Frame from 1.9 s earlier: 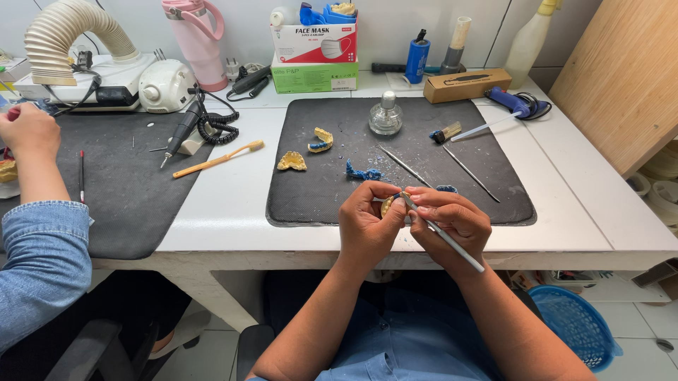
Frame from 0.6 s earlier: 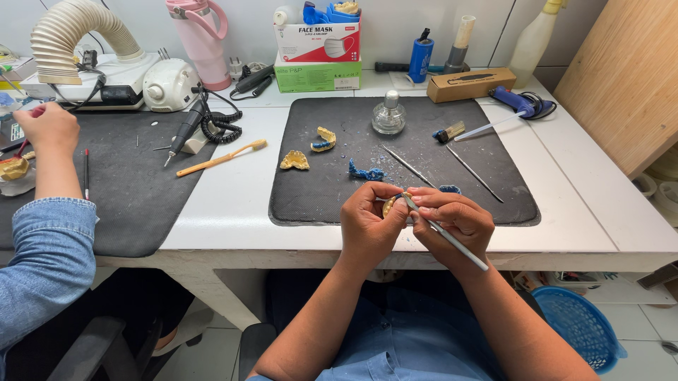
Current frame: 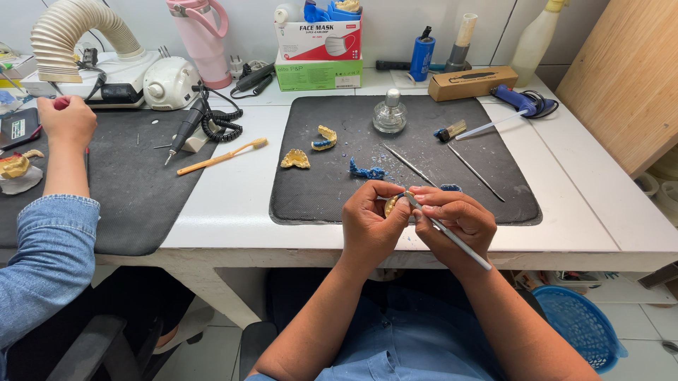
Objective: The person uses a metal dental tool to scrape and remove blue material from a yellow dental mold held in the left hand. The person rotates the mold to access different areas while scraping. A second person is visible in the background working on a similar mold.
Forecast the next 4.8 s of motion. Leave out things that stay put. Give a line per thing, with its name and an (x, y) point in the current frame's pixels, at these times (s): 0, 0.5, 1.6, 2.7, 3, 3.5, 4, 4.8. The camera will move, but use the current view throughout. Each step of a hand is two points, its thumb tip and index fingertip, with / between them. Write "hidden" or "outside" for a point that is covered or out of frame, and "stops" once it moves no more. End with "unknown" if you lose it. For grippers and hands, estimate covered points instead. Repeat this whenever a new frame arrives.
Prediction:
metal dental carving knife: (448, 233) (448, 233) (450, 234) (450, 234) (459, 230) (456, 229) (449, 232) (463, 228)
left hand: (408, 198)/(404, 194) (408, 199)/(403, 194) (408, 199)/(403, 194) (408, 200)/(404, 196) (410, 200)/(405, 189) (420, 212)/(422, 188) (418, 209)/(421, 191) (413, 205)/(410, 189)
right hand: (414, 217)/(423, 212) (414, 217)/(423, 214) (415, 219)/(425, 214) (415, 220)/(424, 215) (425, 211)/(436, 206) (420, 213)/(428, 209) (415, 216)/(424, 214) (432, 207)/(444, 200)

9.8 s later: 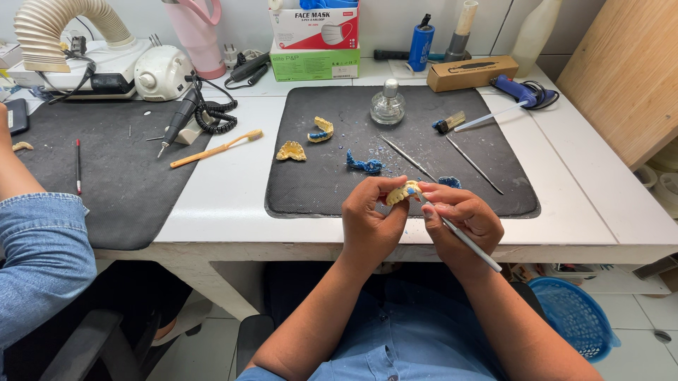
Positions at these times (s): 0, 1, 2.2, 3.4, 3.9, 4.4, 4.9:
metal dental carving knife: (458, 232) (459, 236) (464, 231) (465, 232) (466, 232) (467, 230) (480, 206)
right hand: (424, 209)/(436, 212) (423, 212)/(439, 216) (427, 212)/(439, 213) (429, 213)/(440, 214) (429, 212)/(440, 213) (432, 213)/(443, 213) (463, 184)/(457, 176)

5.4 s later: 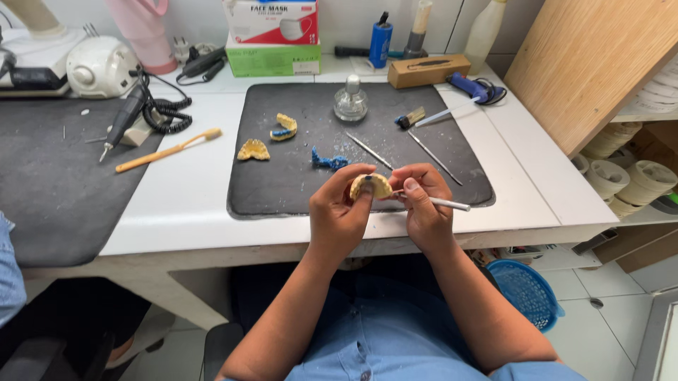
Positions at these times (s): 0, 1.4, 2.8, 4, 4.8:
yellow dental mold with blue wax spot: (371, 185) (370, 203) (370, 249) (373, 257) (371, 256)
metal dental carving knife: (432, 200) (458, 235) (445, 303) stops
left hand: (368, 189)/(370, 172) (381, 204)/(382, 189) (372, 246)/(387, 227) (374, 260)/(395, 231) (370, 255)/(391, 234)
right hand: (410, 183)/(397, 177) (419, 216)/(430, 209) (403, 294)/(420, 280) (413, 301)/(427, 287) (408, 295)/(424, 285)

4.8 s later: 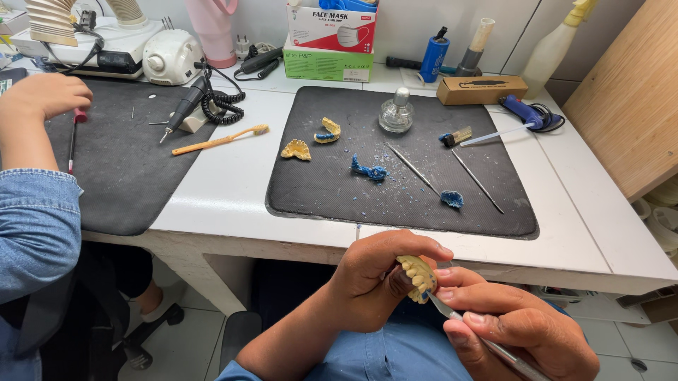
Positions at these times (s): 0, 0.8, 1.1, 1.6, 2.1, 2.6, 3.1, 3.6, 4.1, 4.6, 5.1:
yellow dental mold with blue wax spot: (417, 277) (418, 277) (420, 277) (421, 277) (421, 276) (423, 275) (421, 266) (419, 269) (410, 264) (409, 281) (406, 285)
metal dental carving knife: (489, 341) (491, 340) (491, 340) (493, 341) (496, 340) (497, 341) (522, 330) (510, 318) (515, 334) (467, 346) (451, 338)
left hand: (418, 276)/(439, 257) (423, 277)/(444, 255) (422, 274)/(445, 254) (424, 274)/(445, 255) (425, 272)/(445, 253) (428, 270)/(446, 254) (420, 277)/(425, 243) (436, 278)/(460, 245) (434, 272)/(442, 238) (432, 289)/(426, 263) (434, 291)/(422, 266)
right hand: (451, 324)/(472, 317) (453, 322)/(472, 316) (453, 323)/(470, 316) (452, 324)/(473, 320) (457, 321)/(473, 317) (459, 322)/(472, 323) (476, 305)/(492, 304) (466, 279)/(481, 276) (463, 315)/(494, 295) (439, 329)/(467, 331) (425, 328)/(447, 330)

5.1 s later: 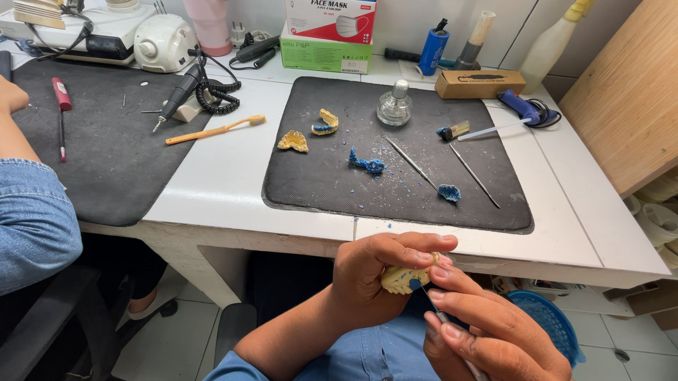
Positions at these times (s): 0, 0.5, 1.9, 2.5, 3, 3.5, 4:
yellow dental mold with blue wax spot: (406, 277) (408, 281) (420, 276) (416, 274) (419, 275) stops
metal dental carving knife: (450, 330) (449, 329) (520, 335) (491, 340) stops
left hand: (433, 284)/(423, 259) (436, 284)/(426, 260) (421, 276)/(434, 265) (409, 271)/(429, 258) (415, 273)/(432, 259) (422, 271)/(435, 259) (420, 270)/(438, 258)
right hand: (425, 320)/(448, 323) (425, 324)/(445, 324) (499, 335)/(501, 314) (445, 313)/(457, 313) (443, 308)/(453, 304) (442, 306)/(455, 305) (446, 313)/(458, 310)

